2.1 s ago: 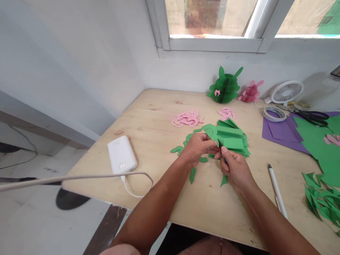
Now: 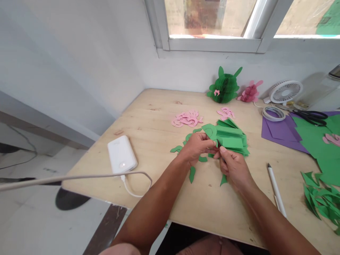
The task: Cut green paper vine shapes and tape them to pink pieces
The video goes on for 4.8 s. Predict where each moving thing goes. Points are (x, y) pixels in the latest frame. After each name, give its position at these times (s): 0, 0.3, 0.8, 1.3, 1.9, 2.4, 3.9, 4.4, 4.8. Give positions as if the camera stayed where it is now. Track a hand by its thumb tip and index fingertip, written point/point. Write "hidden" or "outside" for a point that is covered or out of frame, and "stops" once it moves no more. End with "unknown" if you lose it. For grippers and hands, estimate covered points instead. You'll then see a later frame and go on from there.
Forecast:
small thread snips: (220, 152) (221, 152) (222, 151) (236, 149) (240, 148) (242, 148) (244, 158) (248, 153) (246, 148)
green paper piece with traced vine: (211, 133) (211, 133) (206, 131) (220, 141) (225, 139) (228, 139) (239, 140) (239, 148) (231, 148)
left hand: (218, 146)/(216, 145) (218, 145)/(216, 145) (214, 140)/(211, 141) (223, 155)/(222, 155) (226, 150)/(221, 150) (227, 151)/(223, 152) (224, 145)/(228, 149) (221, 143)/(227, 146) (218, 142)/(227, 141)
right hand: (221, 146)/(216, 159) (221, 146)/(216, 159) (220, 146)/(216, 158) (223, 148)/(225, 152) (227, 145)/(229, 149) (229, 144)/(233, 148) (237, 143)/(240, 154) (250, 139)/(244, 156) (234, 147)/(235, 151)

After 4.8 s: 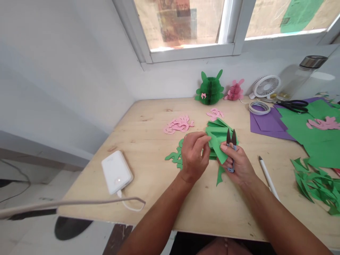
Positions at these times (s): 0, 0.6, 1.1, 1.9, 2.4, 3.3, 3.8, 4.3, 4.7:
small thread snips: (232, 145) (229, 145) (235, 139) (210, 153) (214, 150) (216, 150) (220, 149) (236, 143) (235, 142)
green paper piece with traced vine: (218, 147) (214, 146) (212, 142) (209, 137) (214, 139) (215, 139) (212, 136) (216, 137) (215, 138)
left hand: (205, 144)/(212, 141) (208, 142)/(203, 143) (205, 139)/(199, 142) (204, 138)/(196, 141) (207, 140)/(199, 143) (208, 139)/(204, 145) (206, 139)/(200, 143) (208, 140)/(202, 145) (210, 141)/(206, 143)
right hand: (220, 146)/(223, 149) (215, 147)/(219, 150) (229, 140)/(222, 142) (209, 147)/(206, 158) (212, 144)/(209, 156) (214, 142)/(215, 158) (207, 151)/(211, 152) (222, 141)/(229, 144) (222, 140)/(228, 144)

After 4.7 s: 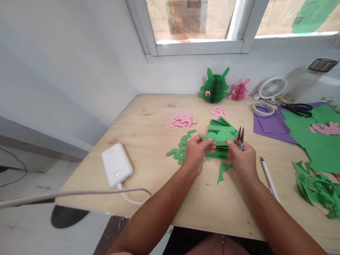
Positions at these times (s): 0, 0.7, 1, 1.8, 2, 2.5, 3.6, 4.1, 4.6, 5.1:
small thread snips: (240, 142) (242, 136) (219, 149) stops
green paper piece with traced vine: (220, 136) (219, 133) (214, 130) (216, 132) (217, 132) (219, 133) stops
right hand: (226, 139)/(232, 144) (238, 138)/(232, 138) (218, 143)/(213, 154) stops

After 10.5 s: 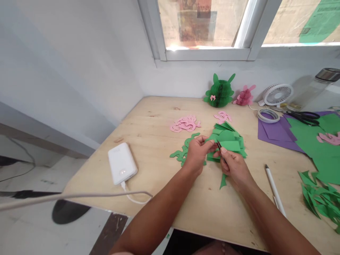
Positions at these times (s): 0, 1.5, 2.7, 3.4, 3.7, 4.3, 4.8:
small thread snips: (222, 154) (236, 149) (238, 148) (238, 144) (227, 155) (221, 154) (222, 154)
green paper piece with traced vine: (222, 137) (222, 145) (222, 142) (215, 137) (208, 133) stops
left hand: (218, 140)/(213, 144) (223, 146)/(217, 151) (227, 151)/(218, 153) (220, 142)/(212, 147) (214, 137)/(207, 143) (214, 136)/(207, 141) (216, 138)/(209, 143)
right hand: (221, 146)/(217, 158) (224, 148)/(226, 154) (226, 146)/(228, 152) (233, 143)/(226, 149) (228, 146)/(219, 156) (220, 147)/(214, 160) (221, 147)/(214, 159)

